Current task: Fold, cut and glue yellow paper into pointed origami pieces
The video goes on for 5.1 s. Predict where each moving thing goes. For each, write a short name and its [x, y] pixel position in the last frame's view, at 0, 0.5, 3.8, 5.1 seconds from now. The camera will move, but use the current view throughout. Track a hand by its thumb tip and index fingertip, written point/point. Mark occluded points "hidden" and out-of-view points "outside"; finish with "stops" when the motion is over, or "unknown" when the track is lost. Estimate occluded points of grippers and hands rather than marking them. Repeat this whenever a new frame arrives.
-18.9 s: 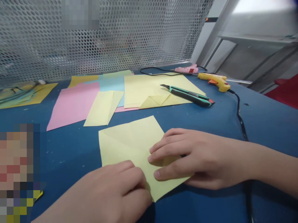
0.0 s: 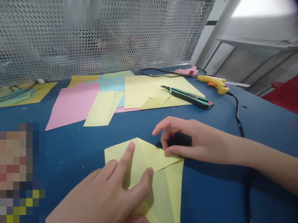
right hand: [166, 150]/[154, 137] [166, 158]/[155, 142] [162, 142]/[146, 143] [171, 147]/[157, 149]

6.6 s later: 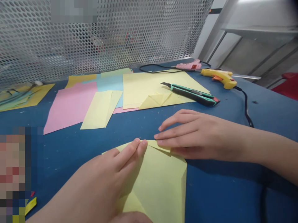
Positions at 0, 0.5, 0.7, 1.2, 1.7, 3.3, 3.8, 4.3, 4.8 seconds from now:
pale yellow origami paper square: [152, 183] [152, 182] [151, 185] [149, 187] [150, 186] [146, 190] [141, 186] [145, 172] [149, 159]
left hand: [150, 220]/[148, 141] [149, 220]/[148, 144] [152, 217]/[148, 141] outside/[148, 149] [154, 214]/[150, 152] [151, 218]/[144, 165] [127, 168]/[132, 170] [121, 157]/[143, 155] [119, 165]/[128, 168]
right hand: [173, 151]/[161, 151] [172, 152]/[166, 159] [172, 151]/[168, 160] [168, 143]/[149, 145] [162, 148]/[168, 147] outside/[167, 213] [174, 216]/[151, 218] [178, 191]/[155, 169] [177, 150]/[173, 162]

